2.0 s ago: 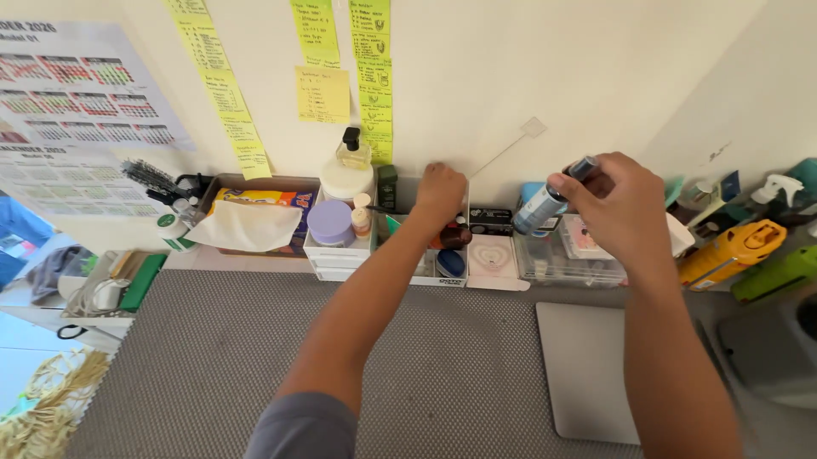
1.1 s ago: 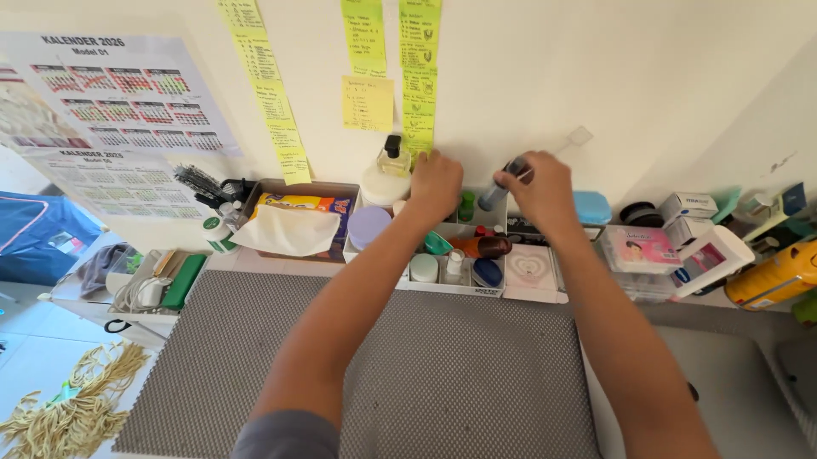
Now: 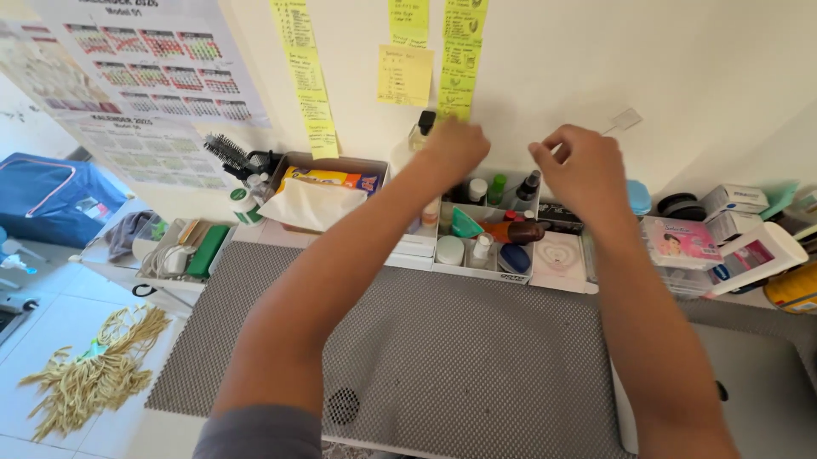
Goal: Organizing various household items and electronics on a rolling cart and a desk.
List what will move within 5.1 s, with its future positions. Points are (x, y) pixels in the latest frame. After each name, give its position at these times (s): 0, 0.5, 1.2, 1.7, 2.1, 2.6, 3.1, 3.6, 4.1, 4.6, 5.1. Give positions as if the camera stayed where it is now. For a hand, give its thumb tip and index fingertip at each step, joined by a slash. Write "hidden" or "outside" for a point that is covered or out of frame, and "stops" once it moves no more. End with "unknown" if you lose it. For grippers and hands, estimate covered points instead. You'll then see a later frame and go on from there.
black comb: hidden (217, 66) (242, 143) (223, 150) stops
green squeeze tube: (466, 226) (466, 226) (466, 226) (466, 226) (466, 226) (466, 226) (462, 224) (455, 223) (471, 207) (489, 214) (489, 214)
orange bottle with brown cap: (516, 232) (516, 232) (516, 232) (516, 232) (516, 232) (516, 232) (516, 232) (516, 232) (516, 232) (503, 231) (497, 231)
left hand: (462, 150)/(466, 150) (184, 50)/(177, 44) (227, 133)/(237, 123) (377, 208)/(360, 162) (389, 231)/(372, 183) (411, 239)/(395, 201) (443, 211)/(450, 202) (429, 200)/(436, 190) (451, 182)/(454, 184) (506, 222)/(503, 210) (504, 218)/(500, 193)
right hand: (533, 150)/(546, 154) (565, 173)/(574, 173) (548, 222)/(565, 219) (462, 238)/(477, 230) (399, 213)/(407, 198) (498, 221)/(512, 192) (719, 373)/(714, 346) (755, 392)/(740, 366) (759, 420)/(735, 383) (696, 334)/(678, 309) (759, 323)/(749, 308)

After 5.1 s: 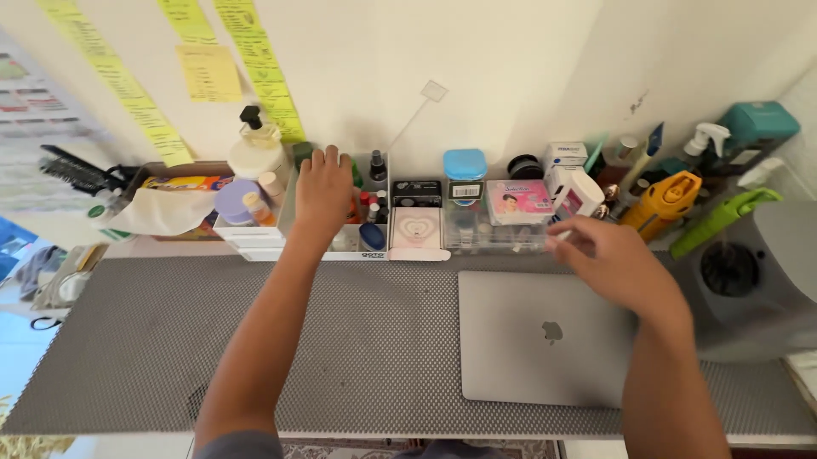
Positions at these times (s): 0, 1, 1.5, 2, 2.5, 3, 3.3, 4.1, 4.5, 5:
orange bottle with brown cap: (354, 201) (341, 186) stops
blue plastic case: (465, 163) (434, 165) (422, 192) (460, 168) (468, 179) (456, 175) (448, 173) stops
small dark box with barcode: (465, 190) (436, 195) (423, 198) (407, 201) (407, 201) (407, 201) (407, 201) (403, 209) (400, 212) (404, 216)
round black jar: (525, 167) (525, 167) (525, 167) (525, 167) (525, 167) (525, 167) (514, 165) (468, 158) (435, 189) (409, 188)
pink packet: (518, 200) (518, 200) (518, 200) (518, 200) (518, 200) (514, 193) (536, 182) (485, 173) stops
left hand: (357, 188)/(346, 165) (447, 182)/(414, 149) (435, 203)/(407, 176) (486, 192)/(456, 148) (465, 197)/(468, 171) (484, 174)/(492, 157) (534, 161)/(537, 154) (457, 176)/(462, 146) (416, 199)/(401, 148) (398, 224)/(391, 161)
right hand: (549, 246)/(551, 236) (526, 230)/(536, 211) (489, 217)/(499, 199) (505, 197)/(513, 178) (529, 217)/(522, 194) (517, 218)/(506, 195) (520, 216)/(514, 201) (500, 177)/(499, 165) (436, 197)/(437, 175) (408, 209)/(416, 174)

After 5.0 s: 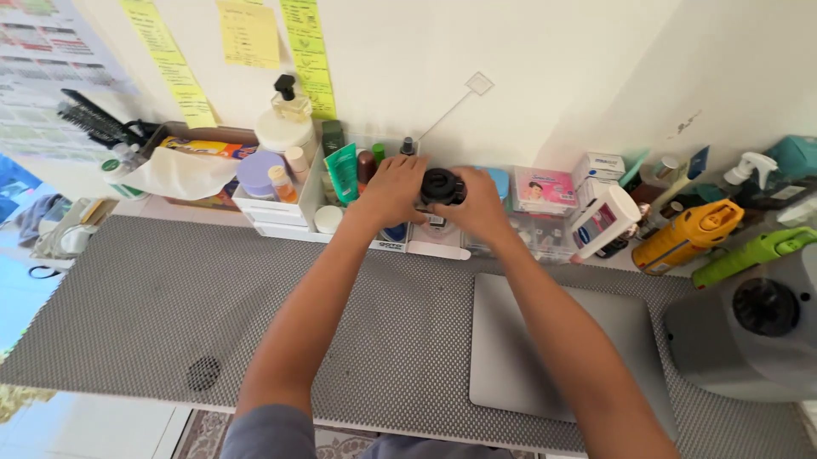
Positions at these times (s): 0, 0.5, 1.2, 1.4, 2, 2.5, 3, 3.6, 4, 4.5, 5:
blue plastic case: (497, 184) (497, 184) (497, 184) (497, 184) (497, 184) (495, 183) (464, 139) (514, 171) (522, 174) (513, 173) (513, 173)
small dark box with barcode: (433, 214) (455, 191) (440, 165) (449, 189) (449, 198) (439, 200) stops
round black jar: (442, 186) (525, 195) (450, 199) (483, 180) (566, 176) (519, 158) (515, 173) (512, 188) (510, 198) stops
white Vaseline lotion bottle: (603, 222) (603, 222) (603, 222) (603, 222) (603, 222) (603, 222) (603, 222) (603, 222) (603, 222) (641, 237) (612, 177)
left hand: (426, 222)/(429, 156) (438, 204)/(450, 173) (433, 184)/(441, 133) (437, 196)/(448, 159) (440, 196)/(442, 180) (492, 205)/(475, 174) (481, 154)/(438, 128) (531, 187)/(499, 161) (524, 170)/(498, 149) (616, 246)/(610, 184) (621, 201)/(615, 181)
right hand: (437, 208)/(451, 173) (513, 217)/(531, 188) (448, 222)/(464, 196) (477, 201)/(495, 178) (546, 194)/(572, 172) (504, 172)/(533, 156) (507, 190)/(515, 159) (590, 170)/(603, 148) (733, 184)/(742, 170) (637, 238)/(654, 222) (617, 251)/(647, 238)

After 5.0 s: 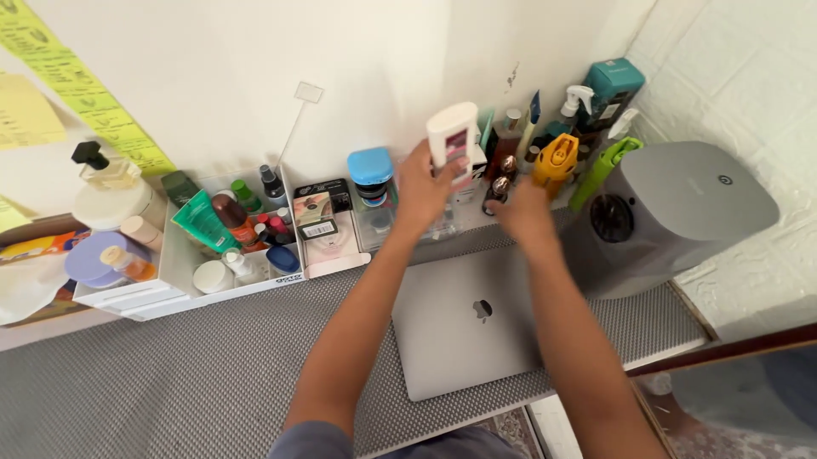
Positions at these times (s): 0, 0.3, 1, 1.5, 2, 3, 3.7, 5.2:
white Vaseline lotion bottle: (453, 144) (456, 150) (485, 177) (479, 179) (476, 165) (474, 183) stops
small brown bottle with copper cap: (495, 196) (487, 183) (502, 176) stops
yellow aerosol can: (553, 166) (553, 166) (548, 166) (531, 186) (548, 185) (569, 170) (584, 180) (584, 180)
green aerosol can: (604, 172) (604, 172) (604, 172) (604, 172) (604, 138) (613, 160) stops
gray projector: (666, 217) (666, 217) (666, 217) (666, 217) (666, 217) (666, 217) (664, 226) (711, 214)
left hand: (469, 163)/(459, 146) (466, 165)/(451, 153) (479, 190)/(471, 170) (466, 198)/(456, 178) (486, 170)/(461, 144) (559, 202)/(551, 196) (573, 213)/(584, 216) (642, 257)/(626, 177)
right hand: (491, 205)/(511, 185) (483, 198)/(494, 190) (516, 190)/(536, 182) (536, 172)/(566, 143) (552, 173)/(576, 147) (736, 252)/(795, 253) (586, 280)/(694, 268) (601, 266)/(718, 266)

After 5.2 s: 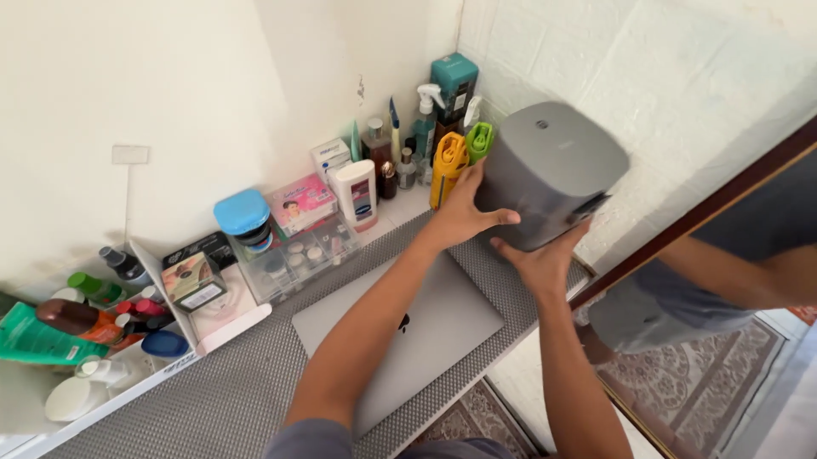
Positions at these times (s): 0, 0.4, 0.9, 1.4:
gray projector: (549, 175) (536, 180) (530, 179) (528, 186)
left hand: (519, 224)/(488, 154) (510, 210)/(481, 159) (506, 208)/(472, 162) (480, 321)/(446, 258)
right hand: (495, 240)/(582, 209) (485, 244)/(574, 211) (485, 246)/(579, 212) (493, 262)/(575, 224)

